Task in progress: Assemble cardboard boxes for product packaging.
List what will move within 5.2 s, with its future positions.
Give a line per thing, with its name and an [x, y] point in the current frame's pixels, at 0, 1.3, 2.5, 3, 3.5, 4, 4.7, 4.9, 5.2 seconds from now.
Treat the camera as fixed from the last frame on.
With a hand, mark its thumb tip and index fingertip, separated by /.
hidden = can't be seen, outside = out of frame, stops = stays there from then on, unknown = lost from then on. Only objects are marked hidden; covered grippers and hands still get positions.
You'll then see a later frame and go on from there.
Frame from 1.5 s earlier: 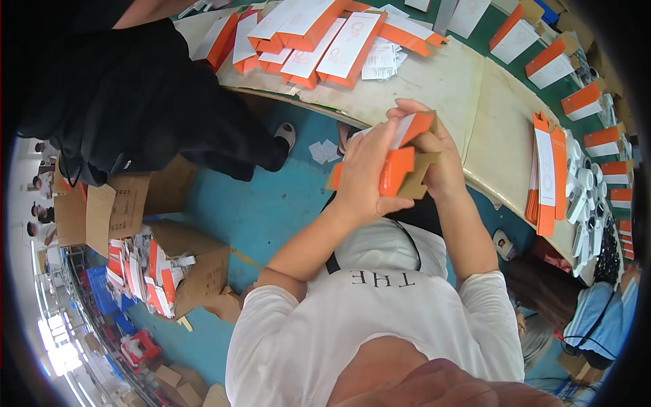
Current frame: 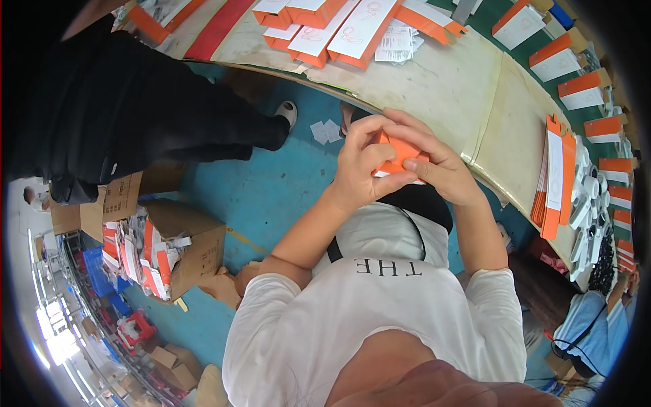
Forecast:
orange and white cardboard box: [399, 156] [352, 140] [361, 72] [243, 9] [250, 8] stops
orange and white cardboard box: hidden hidden [573, 175] [554, 174] [456, 106] [395, 141] [409, 148] [402, 153] [400, 151]
left hand: [415, 181]/[398, 150] [310, 117]/[333, 111] [306, 102]/[289, 64] [228, 14]/[203, 20] [449, 135]/[437, 86] [424, 185]/[439, 149] [393, 147]/[361, 99] [407, 173]/[388, 149] [411, 161]/[393, 140]
right hand: [409, 161]/[389, 130] [456, 123]/[445, 106] [435, 74]/[432, 41] [544, 178]/[562, 173] [473, 167]/[484, 136] [440, 140]/[430, 92] [429, 148]/[433, 92] [447, 139]/[423, 81] [416, 145]/[404, 146]

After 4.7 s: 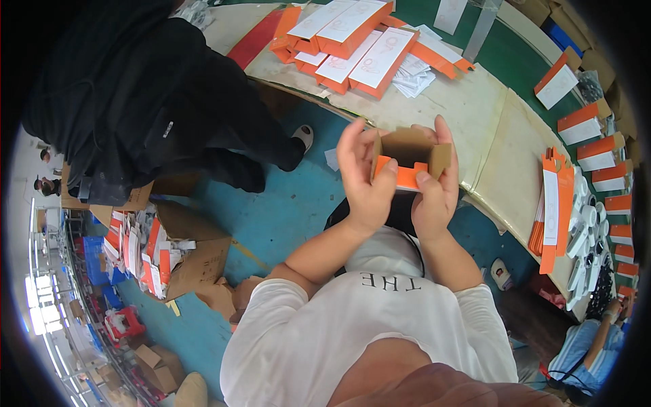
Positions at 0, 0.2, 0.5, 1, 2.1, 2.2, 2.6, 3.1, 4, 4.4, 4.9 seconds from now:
orange and white cardboard box: [409, 163] [402, 167] [401, 167] [404, 165] [360, 186] [364, 188] [348, 171] [341, 142] [364, 112] [361, 69] [260, 43]
white paper leaflet: hidden hidden hidden hidden hidden hidden [418, 74] [418, 111] hidden hidden hidden
left hand: [397, 164]/[373, 122] [407, 187]/[392, 166] [412, 177]/[397, 158] [416, 182]/[402, 156] [309, 138]/[335, 139] [317, 143]/[340, 143] [317, 156]/[334, 152] [315, 154]/[334, 155] [354, 168]/[327, 133] [333, 131]/[331, 100] [243, 54]/[229, 54]
right hand: [427, 166]/[434, 120] [442, 157]/[425, 110] [417, 166]/[406, 165] [407, 165]/[395, 133] [454, 152]/[435, 151] [479, 258]/[452, 264] [433, 85]/[432, 76] [437, 111]/[426, 98] [403, 127]/[402, 110] [422, 93]/[423, 70] [541, 211]/[556, 203]

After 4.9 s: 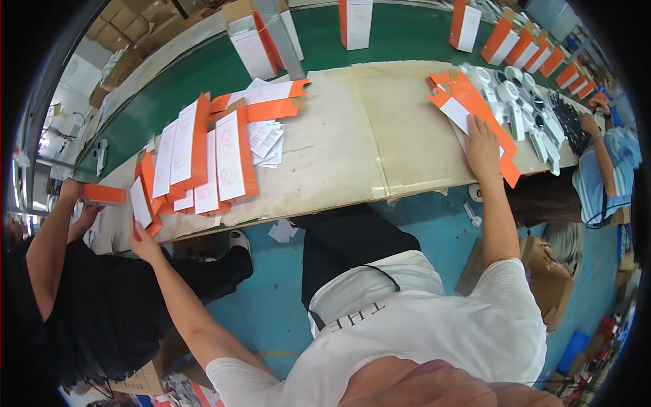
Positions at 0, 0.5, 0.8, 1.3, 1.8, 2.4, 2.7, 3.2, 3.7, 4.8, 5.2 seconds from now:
orange and white cardboard box: [144, 203] [130, 245] [130, 245] [130, 245] hidden hidden hidden hidden hidden hidden hidden
orange and white cardboard box: [470, 122] [308, 214] [281, 256] [300, 266] [305, 264] [293, 265] [297, 254] [292, 252] [280, 230] [261, 206] [139, 205]
white paper leaflet: hidden hidden hidden hidden hidden hidden hidden [267, 135] [304, 185] hidden hidden
left hand: [140, 223]/[131, 229] [349, 252]/[278, 189] [298, 263]/[288, 238] [331, 286]/[270, 243] [315, 278]/[276, 266] [300, 263]/[283, 263] [296, 256]/[281, 256] [221, 246]/[227, 237] [251, 252]/[263, 236] [259, 259]/[240, 248] [147, 220]/[141, 223]
right hand: [467, 137]/[474, 118] [361, 228]/[342, 211] [322, 241]/[299, 205] [309, 239]/[280, 223] [312, 255]/[286, 206] [308, 254]/[287, 258] [299, 251]/[268, 237] [286, 131]/[276, 123] [314, 155]/[296, 159] [288, 179]/[279, 167] [442, 106]/[450, 83]

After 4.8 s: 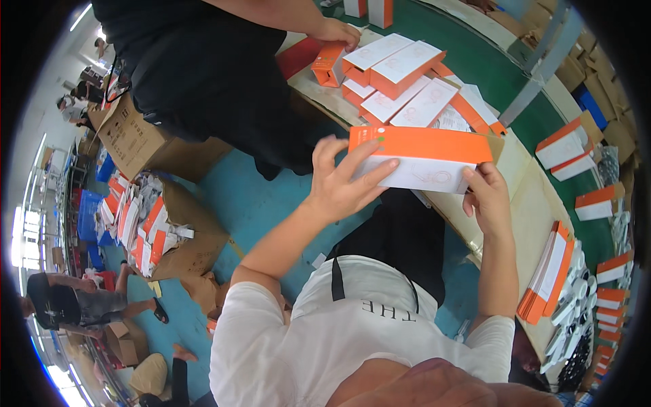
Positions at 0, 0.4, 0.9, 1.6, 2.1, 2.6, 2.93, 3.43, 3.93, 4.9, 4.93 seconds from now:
orange and white cardboard box: [422, 159] [321, 49] [341, 57] [341, 57] [341, 57] [341, 57] [341, 57] [341, 57] [341, 57] hidden hidden
orange and white cardboard box: [550, 269] [556, 265] [583, 234] [443, 228] [439, 229] [420, 212] [436, 237] [438, 228] [412, 209] [403, 224] [401, 226]
left hand: [377, 184]/[388, 162] [318, 63]/[307, 60] [376, 112]/[368, 87] [414, 231]/[432, 212] [422, 229]/[417, 173] [399, 219]/[399, 197] [416, 211]/[418, 184] [436, 225]/[432, 214] [414, 221]/[411, 193] [401, 233]/[397, 220] [405, 245]/[402, 230]
right hand: [466, 169]/[463, 156] [549, 245]/[567, 240] [553, 275]/[570, 261] [436, 220]/[459, 177] [462, 245]/[452, 193] [448, 216]/[438, 174] [432, 221]/[426, 204] [430, 223]/[432, 199] [448, 193]/[431, 159] [478, 170]/[478, 164] [481, 169]/[481, 162]

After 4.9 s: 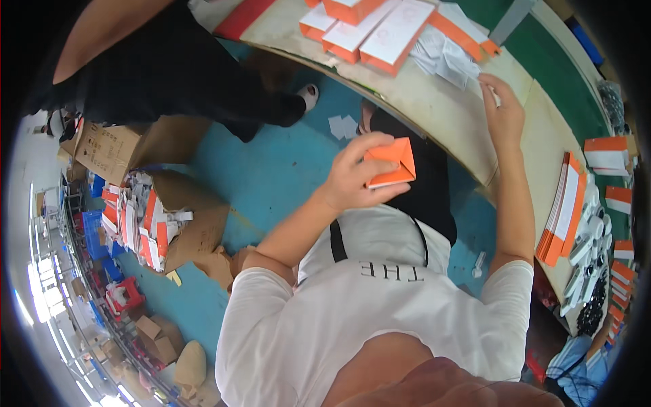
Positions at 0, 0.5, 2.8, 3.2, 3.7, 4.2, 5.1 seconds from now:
orange and white cardboard box: [390, 164] [361, 141] [398, 164] [372, 149] [272, 42] outside outside
orange and white cardboard box: [565, 203] [565, 203] [565, 203] [565, 203] [565, 203] [562, 211] [471, 168]
white paper leaflet: [461, 67] [473, 84] hidden hidden hidden hidden hidden
left hand: [400, 184]/[392, 168] [357, 119]/[346, 109] [358, 113]/[381, 113] [343, 117]/[373, 110] [305, 87]/[269, 66] [291, 16]/[276, 5] [447, 170]/[471, 154]
right hand: [474, 90]/[473, 82] [501, 86]/[500, 78] [401, 177]/[436, 124] [365, 172]/[416, 105] [403, 138]/[422, 95] [551, 212]/[563, 202] [488, 162]/[496, 124]

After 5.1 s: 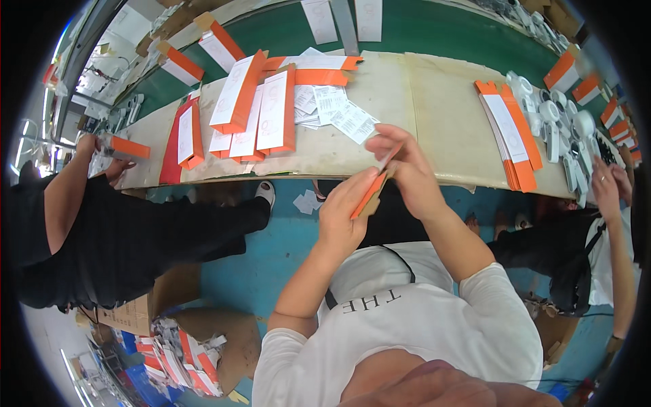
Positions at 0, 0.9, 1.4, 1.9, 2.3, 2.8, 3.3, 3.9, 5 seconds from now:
orange and white cardboard box: [374, 183] [343, 202] [340, 208] [337, 203] [339, 202] [313, 212] [295, 201] [305, 173] [191, 124]
white paper leaflet: [355, 122] [355, 122] [355, 122] [355, 122] [355, 122] [355, 122] [355, 122] [353, 151] hidden
left hand: [367, 196]/[371, 171] [363, 221]/[336, 200] [363, 211]/[350, 196] [369, 214]/[343, 198] [376, 212]/[341, 192] [303, 190]/[280, 164] [309, 216]/[259, 185] [317, 213]/[279, 186] [190, 128]/[166, 129]
right hand: [387, 166]/[377, 129] [360, 186]/[348, 140] [359, 189]/[345, 189] [354, 193]/[330, 171] [350, 193]/[325, 171] [337, 177]/[329, 136] [305, 188]/[299, 190] [386, 138]/[365, 132] [500, 138]/[512, 122]

